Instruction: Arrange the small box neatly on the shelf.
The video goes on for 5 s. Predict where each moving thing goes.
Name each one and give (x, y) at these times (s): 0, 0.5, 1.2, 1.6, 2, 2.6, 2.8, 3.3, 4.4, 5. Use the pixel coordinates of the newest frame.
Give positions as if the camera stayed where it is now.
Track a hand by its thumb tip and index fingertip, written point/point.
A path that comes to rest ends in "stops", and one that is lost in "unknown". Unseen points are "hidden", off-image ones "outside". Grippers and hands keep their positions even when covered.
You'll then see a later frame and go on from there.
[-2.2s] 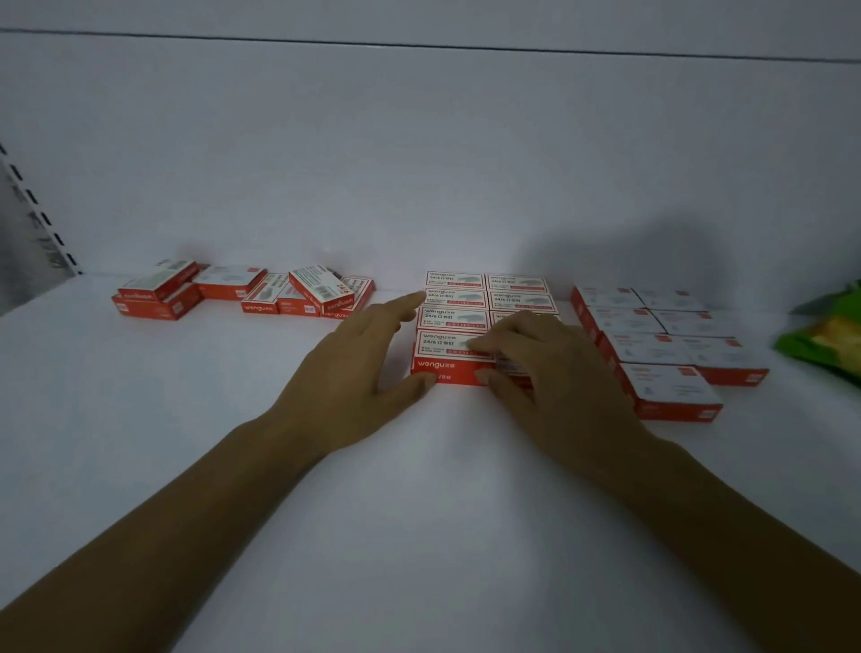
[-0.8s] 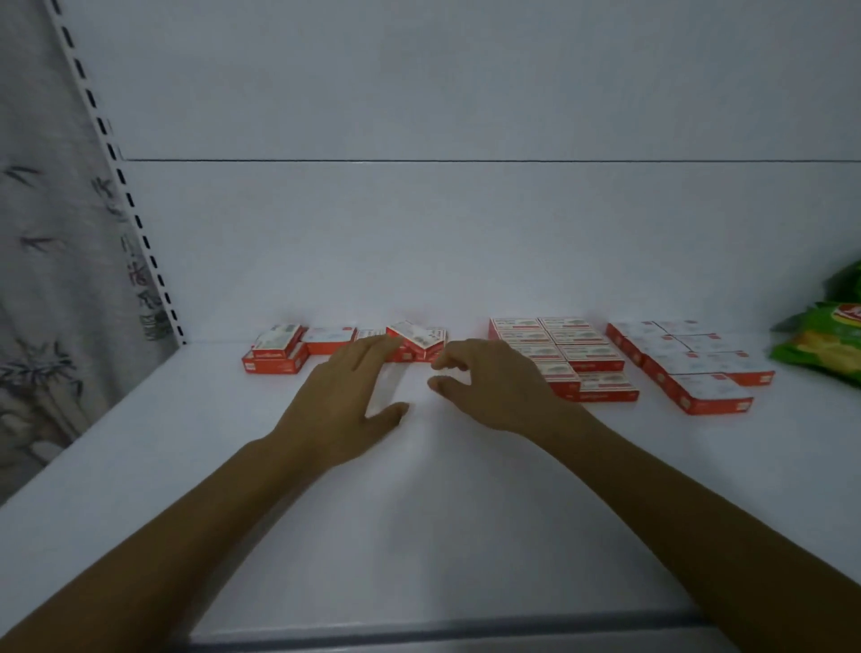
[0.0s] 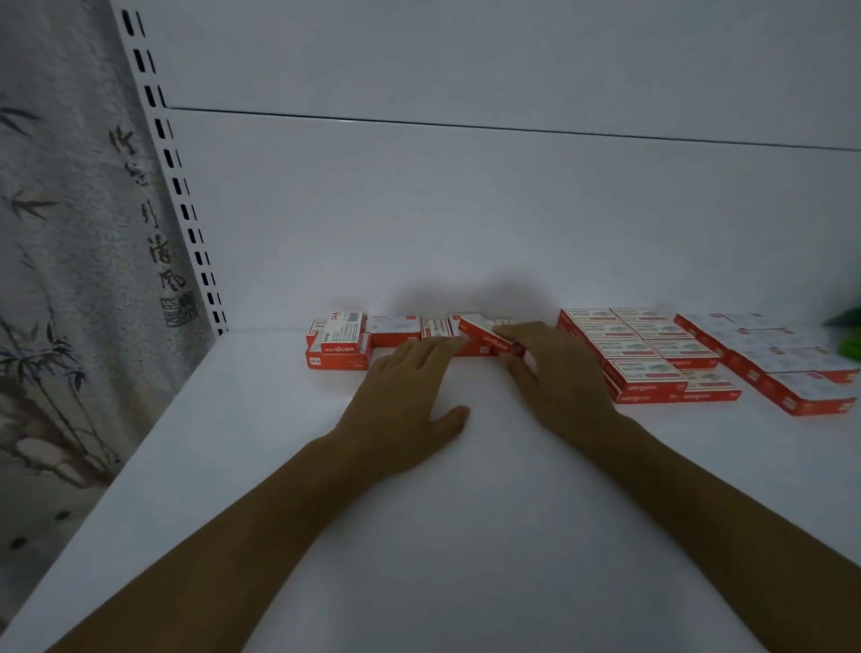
red and white wenguxe staple box: (490, 333) (470, 355) (466, 359) (482, 367) (656, 343) (710, 359) (704, 363) (691, 371) hidden (708, 373)
left hand: (470, 403)/(466, 330) (462, 382)/(439, 306) (456, 379)/(439, 333) (472, 404)/(451, 335) (652, 394)/(641, 304) (691, 399)/(651, 323) (677, 388)/(635, 316) (668, 388)/(632, 321) (679, 406)/(638, 341) (448, 395)/(429, 333)
right hand: (504, 348)/(499, 325) (502, 338)/(480, 327) (476, 369)/(491, 301) (494, 372)/(490, 323) (681, 360)/(674, 307) (733, 371)/(721, 324) (727, 375)/(712, 330) (717, 386)/(702, 350) (704, 369)/(682, 349) (447, 362)/(443, 330)

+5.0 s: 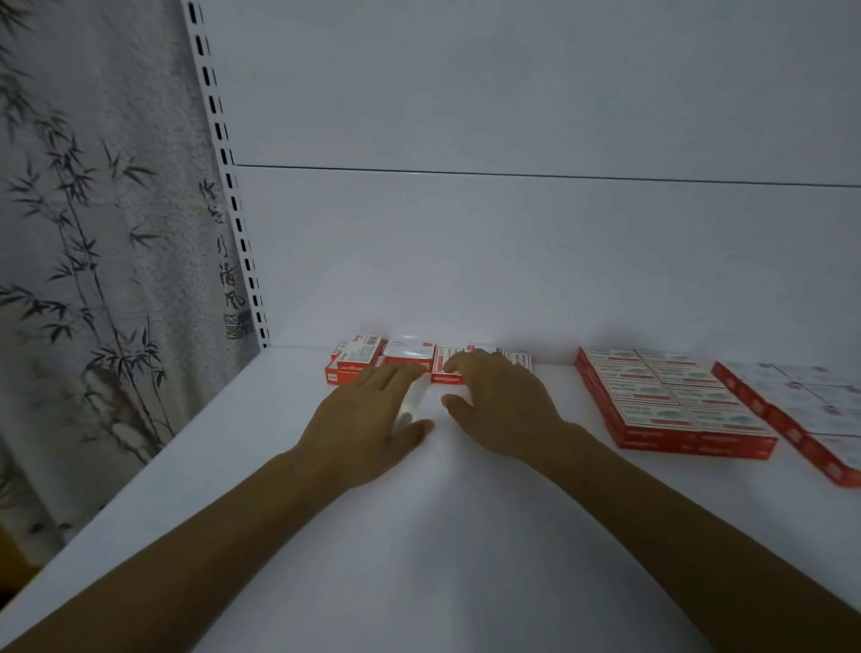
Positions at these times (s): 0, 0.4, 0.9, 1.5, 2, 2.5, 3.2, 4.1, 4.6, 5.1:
red and white wenguxe staple box: (447, 364) (449, 380) (444, 383) (457, 387) (456, 383) (468, 360) (666, 428) (668, 467) (672, 462) (664, 463)
left hand: (438, 419)/(429, 360) (429, 413)/(429, 359) (430, 406)/(411, 340) (443, 406)/(431, 358) (441, 405)/(428, 351) (461, 424)/(431, 327) (731, 484)/(697, 380) (687, 476)/(645, 386) (690, 471)/(635, 385) (699, 479)/(646, 383)
right hand: (445, 388)/(447, 358) (424, 395)/(435, 370) (441, 398)/(456, 367) (463, 406)/(467, 363) (459, 405)/(466, 348) (475, 383)/(487, 336) (700, 460)/(697, 403) (721, 497)/(686, 467) (726, 461)/(702, 430) (704, 474)/(695, 423)

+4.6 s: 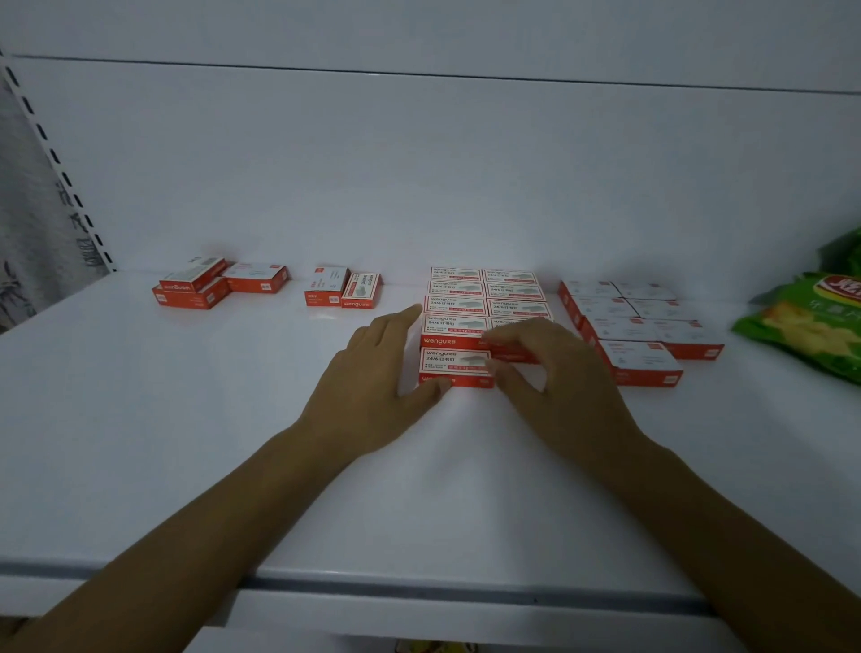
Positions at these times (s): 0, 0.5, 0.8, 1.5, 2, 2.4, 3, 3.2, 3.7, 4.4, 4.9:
white staple box with red logo and sides: (326, 284) (326, 284) (326, 284) (324, 276) (291, 315) (272, 297) (221, 271) (207, 256) (219, 289) (251, 261) (611, 309)
left hand: (458, 371)/(427, 294) (458, 377)/(425, 289) (412, 360)/(387, 269) (231, 355)/(246, 287) (232, 345)/(236, 273) (231, 345)/(216, 261) (196, 277)/(203, 255) (180, 262)/(171, 234) (180, 269)/(208, 263) (200, 284)/(212, 217) (594, 337)/(579, 258)
right hand: (484, 359)/(483, 334) (465, 372)/(475, 327) (407, 348)/(420, 284) (262, 317)/(305, 269) (236, 321)/(291, 269) (257, 322)/(269, 262) (173, 308)/(209, 242) (167, 309)/(210, 239) (202, 292)/(227, 250) (245, 283)/(273, 225) (609, 340)/(640, 281)

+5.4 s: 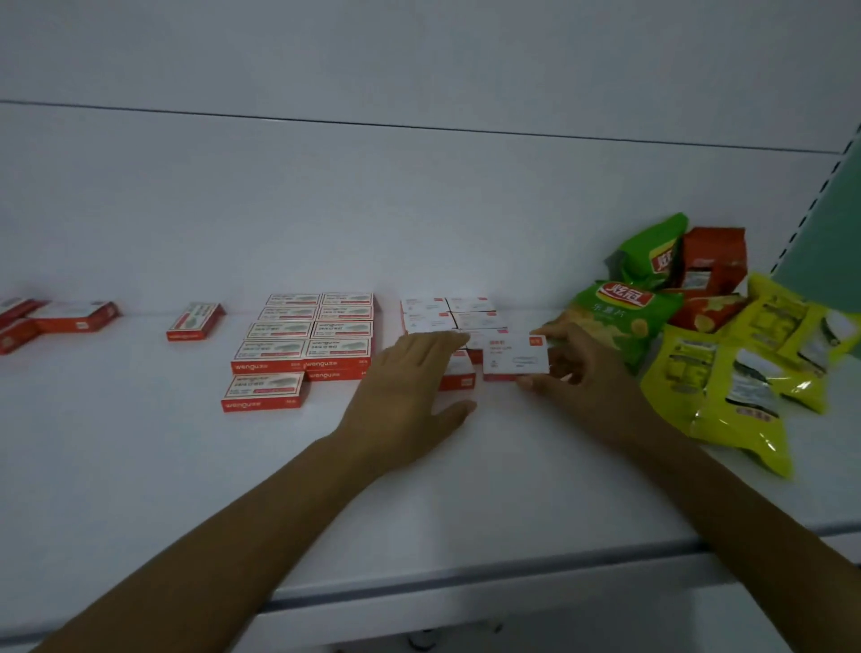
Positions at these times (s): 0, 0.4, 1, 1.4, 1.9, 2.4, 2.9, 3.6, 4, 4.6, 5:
white staple box with red logo and sides: (515, 357) (510, 366) (505, 371) (496, 368) (495, 367) (502, 366) stops
red and white wenguxe staple box: (195, 320) (195, 320) (195, 320) (195, 320) (195, 320) (195, 320) (195, 320) (158, 343) (133, 358) (63, 327) (41, 325)
left hand: (476, 397)/(466, 329) (473, 397)/(460, 338) (474, 403)/(463, 348) (472, 402)/(468, 352) (470, 402)/(464, 370) (411, 383)/(396, 321) (19, 460)/(13, 386) (15, 385)/(31, 322) (31, 382)/(43, 312) (15, 357)/(19, 300) (10, 347)/(9, 294)
right hand: (518, 378)/(530, 334) (514, 372)/(522, 325) (518, 372)/(523, 349) (503, 397)/(498, 373) (484, 393)/(491, 365) (413, 373)/(413, 315) (61, 427)/(56, 362) (100, 339)/(152, 298) (90, 375)/(131, 328) (45, 346)/(70, 300) (43, 346)/(66, 297)

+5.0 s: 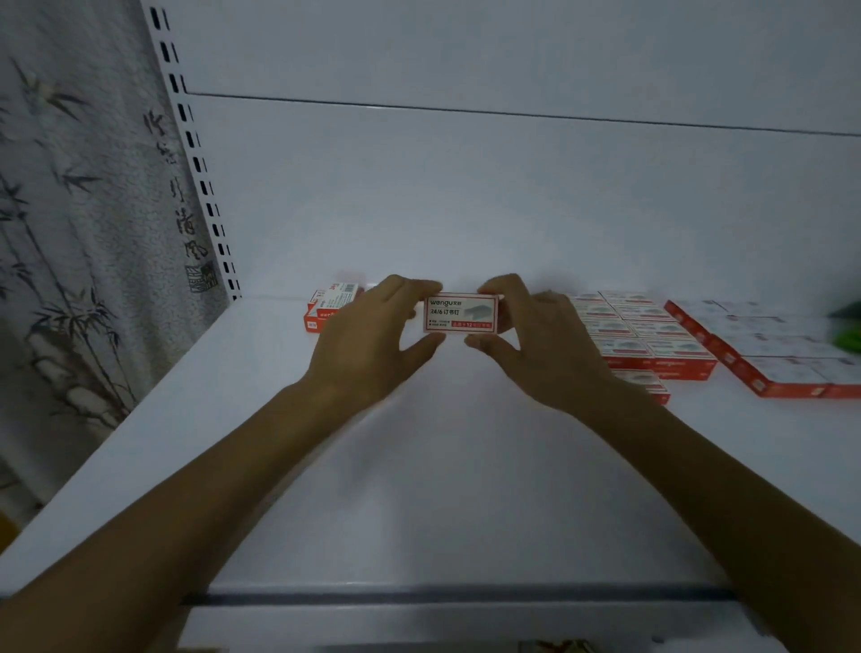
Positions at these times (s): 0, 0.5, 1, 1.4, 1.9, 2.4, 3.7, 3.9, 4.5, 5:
red and white wenguxe staple box: (461, 314) (690, 334) (682, 384) (698, 391) (699, 388) hidden (699, 388) stops
red and white wenguxe staple box: (336, 298) (336, 298) (336, 298) (336, 298) (336, 298) (336, 298) (358, 307) (384, 322) (380, 346) (399, 334)
left hand: (445, 333)/(436, 285) (670, 377)/(653, 311) (689, 413)/(653, 363) (679, 407)/(657, 380) (681, 410)/(659, 386) (578, 380)/(559, 340) (327, 335)/(297, 272) (355, 357)/(329, 287) (361, 370)/(348, 319) (381, 380)/(363, 312)
right hand: (467, 334)/(481, 289) (720, 357)/(726, 313) (716, 396)/(708, 356) (729, 419)/(703, 400) (712, 422)/(696, 380) (592, 377)/(586, 352) (366, 298)/(366, 293) (403, 315)/(394, 309) (397, 337)/(384, 334) (379, 344)/(378, 328)

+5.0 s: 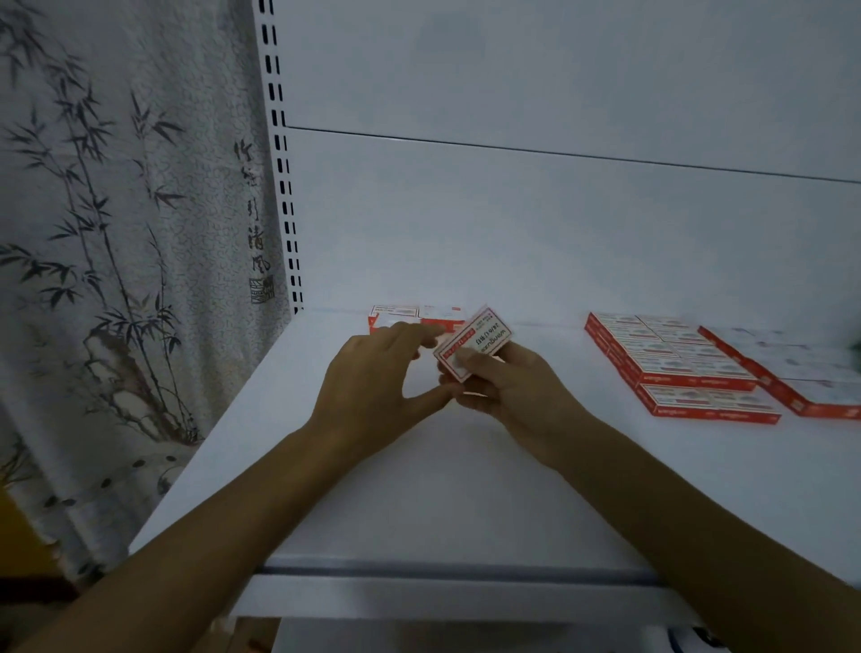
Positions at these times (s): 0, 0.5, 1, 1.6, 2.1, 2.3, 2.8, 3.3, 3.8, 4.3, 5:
red and white wenguxe staple box: (474, 343) (475, 360) (558, 370) (755, 411) (686, 391) stops
white staple box with red logo and sides: (391, 322) (391, 322) (391, 322) (391, 322) (391, 322) (391, 322) (391, 322) (391, 322) (391, 322) (391, 322) (413, 358)
left hand: (464, 383)/(444, 322) (442, 386)/(445, 329) (527, 394)/(524, 340) (736, 432)/(727, 378) (705, 423)/(667, 348) (701, 417)/(663, 354) (666, 404)/(654, 356) (667, 399)/(656, 354) (648, 395)/(626, 334) (453, 368)/(440, 318) (403, 365)/(392, 321)
right hand: (458, 351)/(452, 338) (475, 360)/(467, 348) (562, 367)/(549, 355) (768, 437)/(751, 380) (707, 406)/(686, 369) (716, 412)/(696, 383) (711, 407)/(695, 388) (705, 398)/(688, 376) (682, 394)/(671, 364) (478, 374)/(471, 328) (399, 351)/(413, 336)

